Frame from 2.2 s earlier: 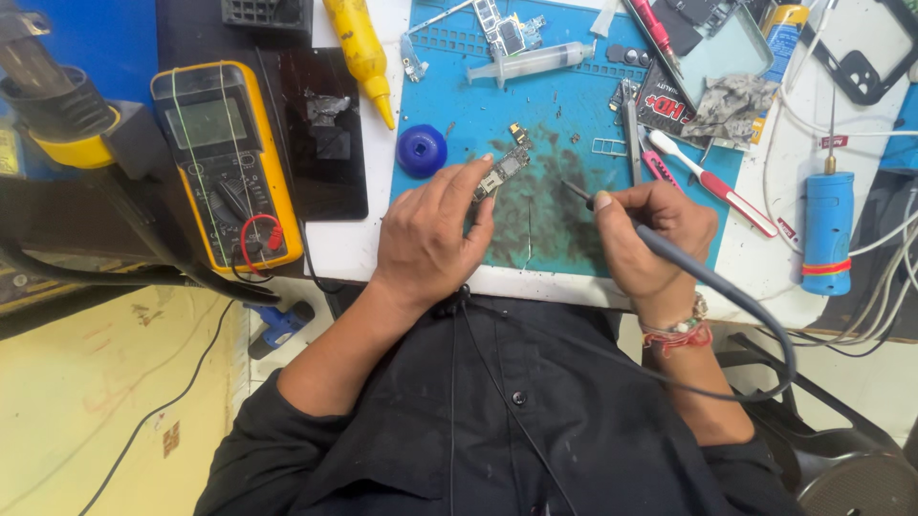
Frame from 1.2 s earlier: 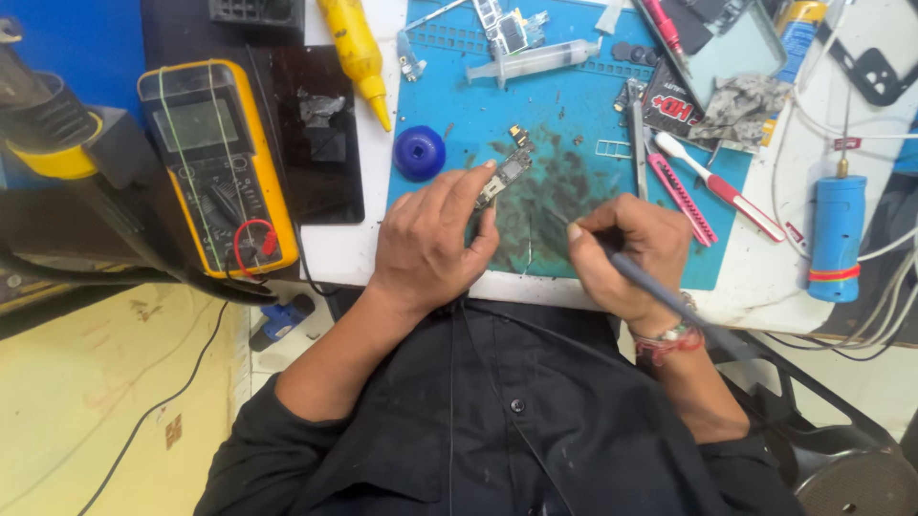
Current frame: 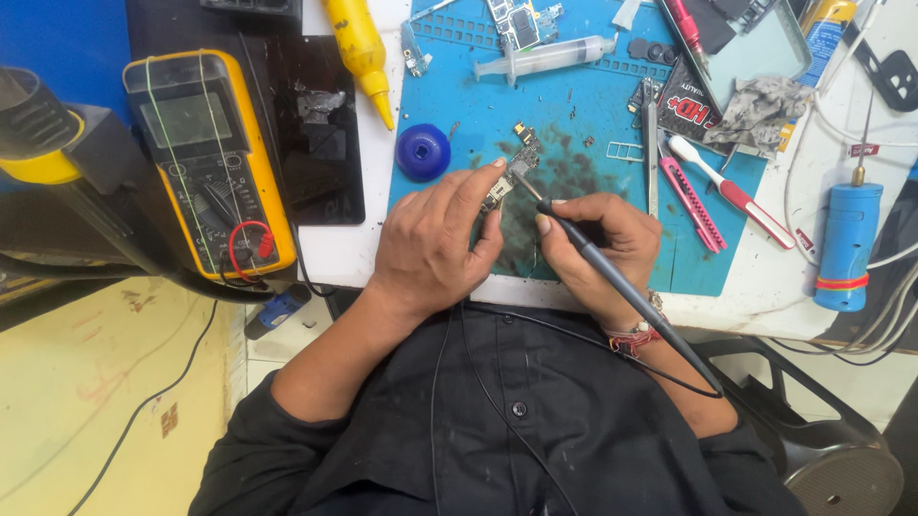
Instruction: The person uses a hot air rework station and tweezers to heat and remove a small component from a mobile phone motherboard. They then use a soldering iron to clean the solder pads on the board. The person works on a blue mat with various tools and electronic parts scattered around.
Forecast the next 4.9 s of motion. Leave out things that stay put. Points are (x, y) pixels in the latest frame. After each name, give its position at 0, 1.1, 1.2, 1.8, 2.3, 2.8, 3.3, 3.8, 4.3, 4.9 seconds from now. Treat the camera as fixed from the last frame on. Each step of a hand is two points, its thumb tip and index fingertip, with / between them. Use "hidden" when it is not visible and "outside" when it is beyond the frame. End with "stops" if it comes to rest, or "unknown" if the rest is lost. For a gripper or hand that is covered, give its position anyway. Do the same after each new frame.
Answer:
grey soldering iron: (600, 262) (597, 262) (597, 261) (597, 259) (598, 258) (599, 261) (598, 261) (601, 258) (603, 260) (646, 249)
left hand: (494, 214)/(497, 159) (493, 215)/(497, 160) (494, 214)/(497, 159) (492, 214)/(498, 159) (492, 214)/(498, 159) (493, 214)/(498, 159) (494, 214)/(499, 162) (494, 214)/(499, 161) (494, 214)/(500, 159) (519, 163)/(522, 104)
right hand: (546, 216)/(559, 207) (546, 215)/(558, 205) (545, 215)/(557, 205) (545, 214)/(559, 202) (548, 212)/(563, 200) (548, 214)/(560, 204) (547, 214)/(559, 203) (549, 214)/(563, 204) (556, 212)/(569, 204) (611, 197)/(628, 181)

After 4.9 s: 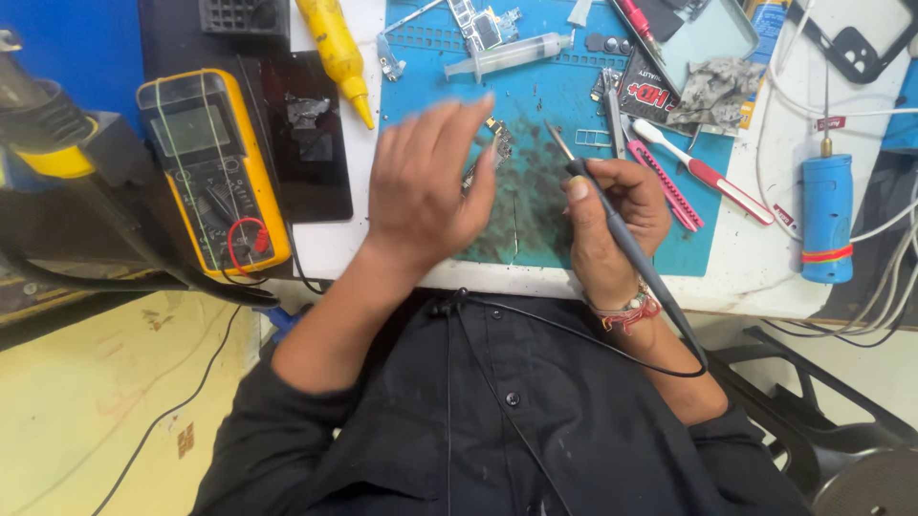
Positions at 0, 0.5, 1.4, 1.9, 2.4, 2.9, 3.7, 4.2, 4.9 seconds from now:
grey soldering iron: (618, 231) (656, 222) (628, 226) (629, 221) (631, 223) (636, 226) (588, 243) (576, 245) (572, 246)
clear plastic syringe: (511, 54) (480, 86) (458, 149) (447, 139) (435, 129) (424, 119) (558, 50) stops
left hand: (488, 157)/(483, 101) (474, 107)/(465, 79) (483, 127)/(453, 142) (510, 133)/(480, 138) (513, 139)/(497, 137) (441, 93)/(422, 101) (468, 155)/(458, 123) (477, 202)/(463, 178) (478, 201)/(464, 177)
right hand: (580, 184)/(595, 169) (648, 179)/(637, 149) (604, 177)/(582, 154) (603, 173)/(582, 152) (603, 174)/(584, 154) (612, 177)/(592, 150) (536, 204)/(548, 193) (524, 208)/(537, 196) (522, 208)/(534, 195)

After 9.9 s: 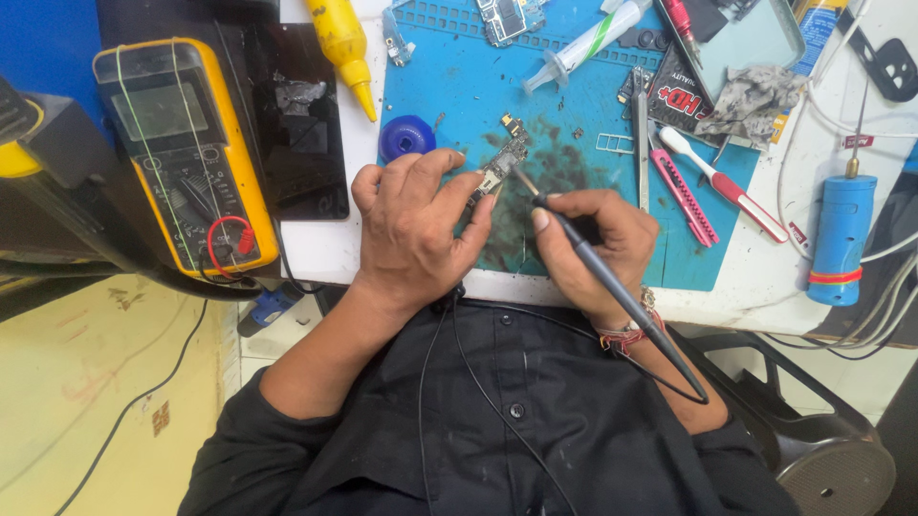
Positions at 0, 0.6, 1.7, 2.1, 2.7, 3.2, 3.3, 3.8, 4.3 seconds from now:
grey soldering iron: (592, 258) (592, 260) (624, 239) (659, 229) (673, 235) stops
clear plastic syringe: (590, 43) (590, 43) (590, 43) (590, 43) (491, 111) hidden hidden hidden hidden
left hand: (487, 203)/(474, 176) (486, 203)/(473, 177) (486, 203)/(474, 173) (544, 135)/(532, 86) (498, 95)/(470, 99) (514, 138)/(483, 138) (511, 141)/(492, 138) (525, 141)/(514, 133) (512, 147)/(505, 147)
right hand: (543, 209)/(557, 201) (543, 209)/(555, 201) (588, 199)/(600, 181) (658, 189)/(654, 166) (678, 186)/(667, 165) (671, 181)/(659, 160) stops

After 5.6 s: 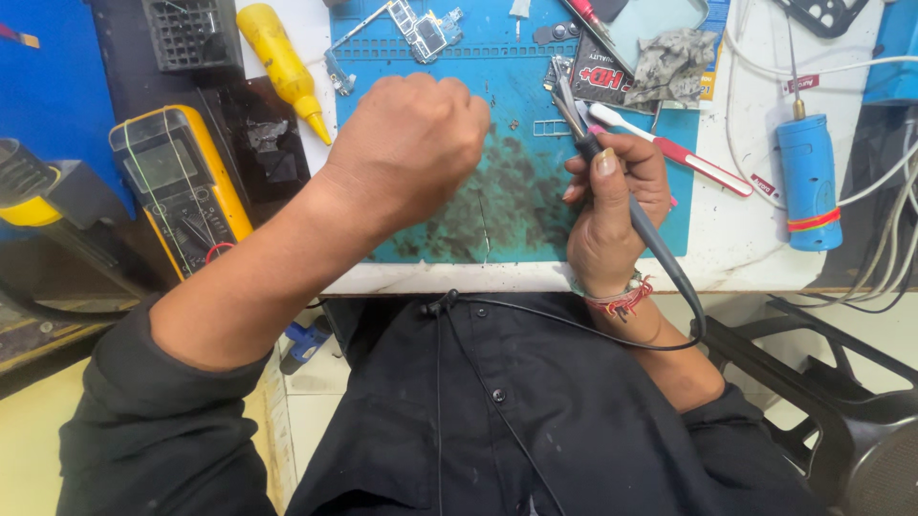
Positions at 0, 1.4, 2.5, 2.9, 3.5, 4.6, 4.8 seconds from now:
grey soldering iron: (628, 204) (531, 248) (531, 243) (530, 246) (532, 241) stops
left hand: (449, 142)/(449, 137) (432, 221)/(413, 200) stops
right hand: (608, 158)/(606, 142) (479, 217)/(488, 202) (479, 219)/(488, 202) (480, 219)/(489, 201) (479, 217)/(489, 202) (483, 213)/(493, 201) (486, 213)/(494, 202)

